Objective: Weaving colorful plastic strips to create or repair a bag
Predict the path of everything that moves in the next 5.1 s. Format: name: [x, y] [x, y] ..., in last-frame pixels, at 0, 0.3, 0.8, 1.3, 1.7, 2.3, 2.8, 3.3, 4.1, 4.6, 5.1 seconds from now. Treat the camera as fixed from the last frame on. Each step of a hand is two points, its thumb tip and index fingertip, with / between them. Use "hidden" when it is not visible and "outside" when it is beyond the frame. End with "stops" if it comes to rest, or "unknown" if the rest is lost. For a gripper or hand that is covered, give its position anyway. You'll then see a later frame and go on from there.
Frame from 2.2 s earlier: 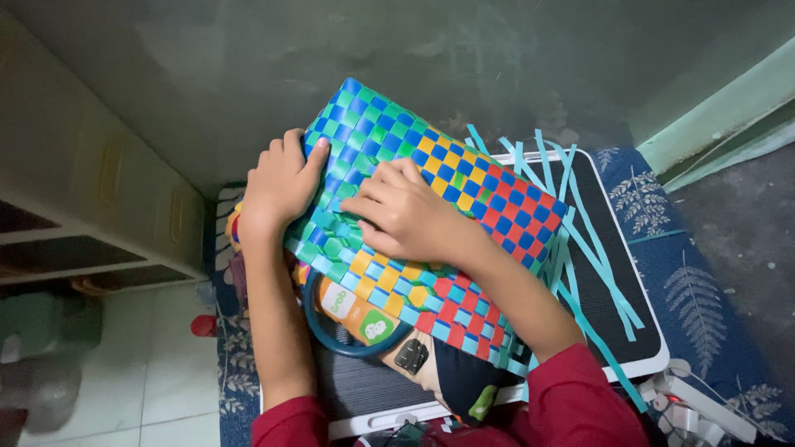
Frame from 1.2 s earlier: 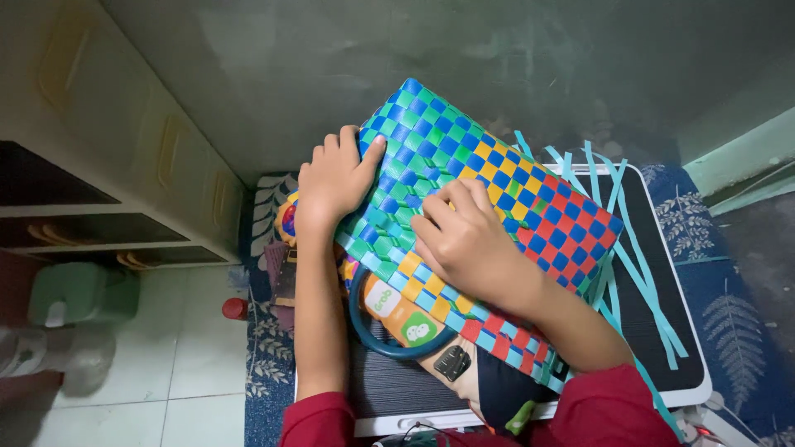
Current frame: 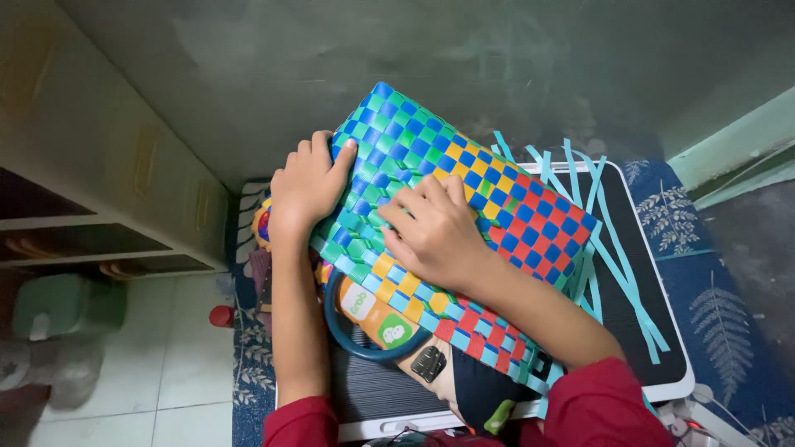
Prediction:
short light blue plastic strip: hidden hidden hidden hidden hidden hidden hidden hidden [366, 208] [349, 192] [349, 175]
right hand: [385, 218]/[386, 218] [387, 219]/[396, 234] [394, 217]/[393, 229] [401, 214]/[388, 225] [387, 220]/[395, 227] [381, 218]/[389, 222] [387, 219]/[399, 234] [378, 223]/[396, 230] [357, 218]/[367, 205] [344, 186]/[351, 183] [337, 178]/[345, 164]

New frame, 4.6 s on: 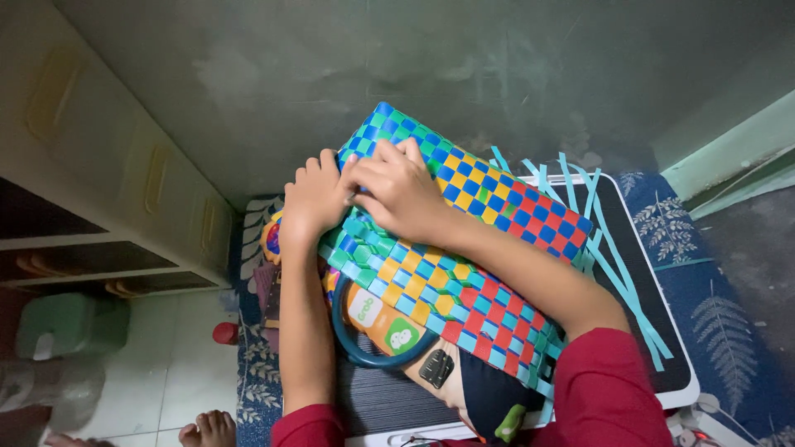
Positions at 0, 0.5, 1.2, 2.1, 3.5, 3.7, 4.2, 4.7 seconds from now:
short light blue plastic strip: [353, 202] [352, 186] [340, 187] [368, 221] hidden hidden hidden hidden
right hand: [348, 196]/[354, 193] [341, 188]/[349, 175] [351, 204]/[347, 192] [373, 214]/[376, 214] [364, 213]/[374, 221] [363, 209]/[369, 216] [361, 213]/[364, 207] [358, 208]/[376, 220]

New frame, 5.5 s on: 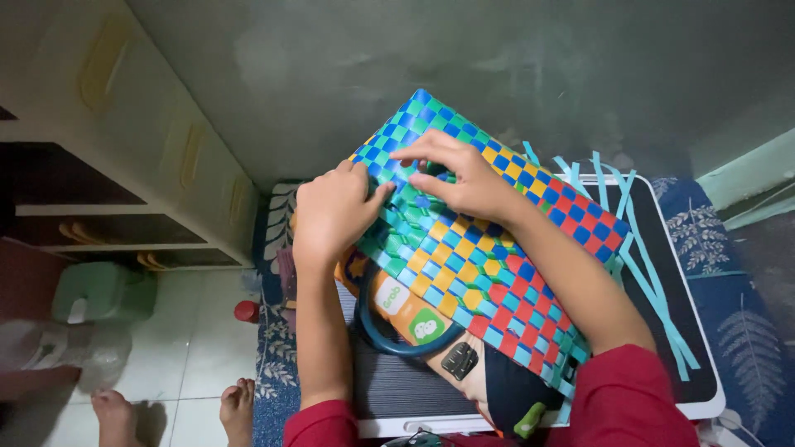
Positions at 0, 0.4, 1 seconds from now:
short light blue plastic strip: [400, 174] [400, 182] [383, 187]
left hand: [388, 185]/[361, 199] [388, 180]/[365, 189] [374, 155]/[356, 178]
right hand: [409, 174]/[391, 158] [410, 185]/[392, 170] [408, 197]/[393, 184]

